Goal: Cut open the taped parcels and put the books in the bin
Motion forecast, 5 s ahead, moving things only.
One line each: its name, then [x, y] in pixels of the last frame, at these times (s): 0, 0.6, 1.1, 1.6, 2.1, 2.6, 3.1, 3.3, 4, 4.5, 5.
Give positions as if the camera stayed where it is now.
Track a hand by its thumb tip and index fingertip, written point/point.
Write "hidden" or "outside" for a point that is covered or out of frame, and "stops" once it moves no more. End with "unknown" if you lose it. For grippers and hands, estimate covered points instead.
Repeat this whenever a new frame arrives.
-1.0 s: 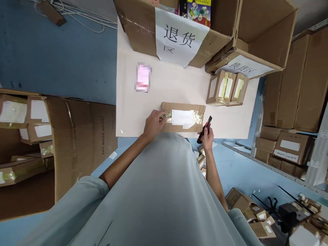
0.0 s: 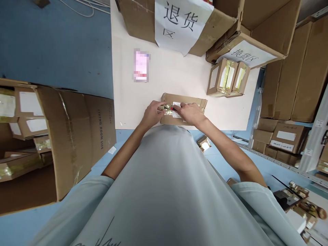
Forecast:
taped cardboard parcel: [183, 110] [184, 110] [187, 111] [186, 111] [186, 111] [196, 110] [190, 111] stops
red and black utility knife: [177, 110] [177, 109] [216, 114] [219, 113] [219, 114] [214, 122] [212, 119] [211, 123] [209, 130] [184, 123] [178, 122]
left hand: [164, 111]/[167, 104] [164, 111]/[167, 103] [169, 111]/[170, 104] [173, 111]/[171, 105] [176, 111]/[172, 105] [201, 113]/[202, 107] [203, 117]/[205, 110] [203, 117]/[205, 110] [205, 116]/[207, 111] [175, 99]/[176, 96] [175, 100]/[177, 97]
right hand: [178, 111]/[174, 107] [185, 110]/[181, 112] [217, 114]/[210, 115] [219, 115]/[213, 116] [217, 115]/[211, 115] [215, 123]/[211, 116] [212, 121]/[212, 114] [214, 125]/[211, 118] [211, 130]/[211, 125] [184, 123]/[183, 116] [178, 120]/[174, 119]

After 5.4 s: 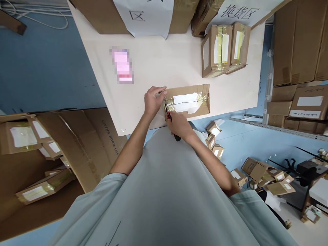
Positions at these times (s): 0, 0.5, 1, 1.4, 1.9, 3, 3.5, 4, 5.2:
taped cardboard parcel: [187, 102] [187, 103] [187, 102] [187, 89] [186, 95] [183, 90] [181, 89] stops
red and black utility knife: [171, 122] [197, 109] [211, 95] [216, 93] [212, 86] [210, 94] [206, 88] [207, 93] [178, 94]
left hand: [165, 91]/[166, 88] [166, 91]/[162, 87] [164, 83]/[164, 98] [169, 97]/[166, 97] [168, 88]/[161, 83] [205, 87]/[200, 81] [204, 87]/[199, 83] [202, 88]/[199, 84] [165, 96]/[163, 89]
right hand: [170, 118]/[168, 119] [197, 111]/[192, 107] [208, 90]/[207, 94] [215, 89]/[209, 93] [211, 80]/[207, 85] [210, 94]/[206, 89] [209, 90]/[205, 85] [208, 96]/[204, 94] [180, 96]/[173, 94]

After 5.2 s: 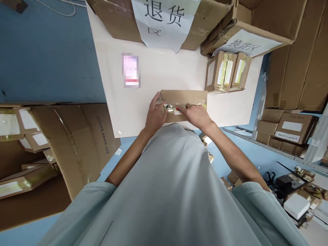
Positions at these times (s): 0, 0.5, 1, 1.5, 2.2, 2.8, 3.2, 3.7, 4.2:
taped cardboard parcel: [184, 106] [184, 105] [185, 105] [184, 105] [185, 106] [185, 107] [185, 105] [184, 106] [190, 110]
red and black utility knife: [182, 109] [179, 105] [226, 106] [215, 108] [171, 115] [169, 120] [215, 115] [210, 112] [213, 108]
left hand: [170, 109]/[169, 101] [166, 108]/[167, 101] [166, 108]/[167, 101] [167, 107]/[166, 101] [165, 96]/[164, 90] [165, 96]/[164, 92] [166, 106]/[159, 98] [169, 111]/[163, 107] [173, 114]/[168, 110]
right hand: [185, 111]/[178, 107] [182, 108]/[175, 106] [220, 107]/[211, 104] [210, 109]/[204, 106] [171, 116]/[171, 110] [172, 123]/[170, 121] [214, 116]/[213, 110] [210, 113]/[209, 110] [208, 108]/[207, 100]

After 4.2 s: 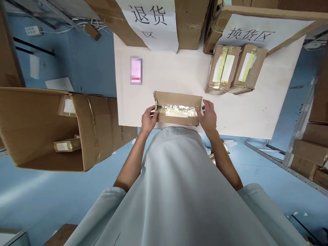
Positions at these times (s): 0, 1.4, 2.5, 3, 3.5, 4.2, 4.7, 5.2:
taped cardboard parcel: [178, 109] [176, 109] [178, 104] [178, 105] [178, 105] [179, 90] [178, 92] [178, 97]
translucent packing wrap sheet: hidden hidden [175, 102] [175, 102] [175, 106] [167, 114] [164, 117] [170, 119]
left hand: [158, 110]/[157, 106] [157, 110]/[158, 106] [190, 124]/[192, 110] [191, 122]/[196, 115] [189, 132]/[193, 123] [180, 132]/[183, 128] [163, 105]/[161, 89] [161, 117]/[159, 104]
right hand: [196, 107]/[199, 100] [188, 106]/[193, 99] [197, 98]/[198, 91] [196, 97]/[196, 93] [197, 96]/[197, 92] [199, 89]/[203, 82] [177, 119]/[185, 102] [179, 122]/[179, 119]

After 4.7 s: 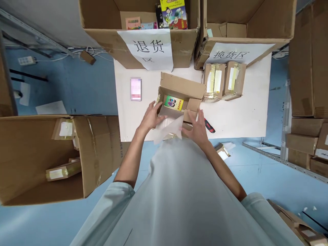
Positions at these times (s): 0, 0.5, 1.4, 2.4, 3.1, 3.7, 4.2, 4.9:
taped cardboard parcel: [179, 104] [178, 108] [180, 103] [175, 109] stops
small yellow and green children's book: [174, 103] [174, 103] [173, 106] [181, 96] [194, 96] [200, 106] [191, 101] [189, 103]
translucent packing wrap sheet: [168, 128] [174, 129] stops
left hand: [167, 117]/[163, 103] [165, 128]/[162, 116] [179, 111]/[181, 110] [179, 99]/[170, 87] [188, 113]/[184, 111] [188, 113]/[184, 103] [190, 112]/[187, 106] [180, 105]/[177, 96]
right hand: [180, 128]/[187, 112] [182, 130]/[182, 128] [184, 124]/[180, 127] [188, 108]/[188, 111] [199, 109]/[199, 103] [212, 111]/[206, 113] [205, 108]/[202, 102] [202, 104]/[197, 100]

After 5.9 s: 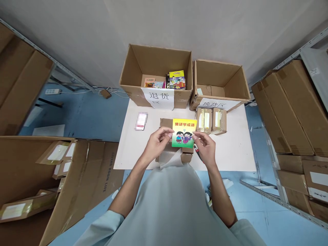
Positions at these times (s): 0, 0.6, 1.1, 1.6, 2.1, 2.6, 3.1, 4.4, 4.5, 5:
taped cardboard parcel: [173, 139] [173, 139] [173, 139] [173, 139] [173, 139] [177, 140] [247, 183] hidden hidden hidden
small yellow and green children's book: [184, 133] [185, 128] [181, 144] [176, 112] [176, 78] stops
translucent packing wrap sheet: [171, 158] [171, 158] [171, 158] [171, 158] [171, 158] [170, 161] [251, 236] hidden hidden hidden
left hand: [174, 134]/[173, 133] [179, 125]/[175, 130] [172, 137]/[174, 139] [168, 115]/[165, 107] [155, 134]/[152, 131] [164, 147]/[162, 143] [188, 156]/[188, 141] [225, 198]/[225, 192] [220, 180]/[220, 176] [196, 143]/[195, 140]
right hand: [194, 136]/[192, 134] [193, 128]/[195, 133] [192, 138]/[184, 140] [178, 114]/[183, 104] [193, 138]/[195, 135] [190, 149]/[188, 146] [219, 182]/[223, 171] [230, 208]/[226, 202] [228, 191]/[223, 186] [208, 133]/[205, 138]

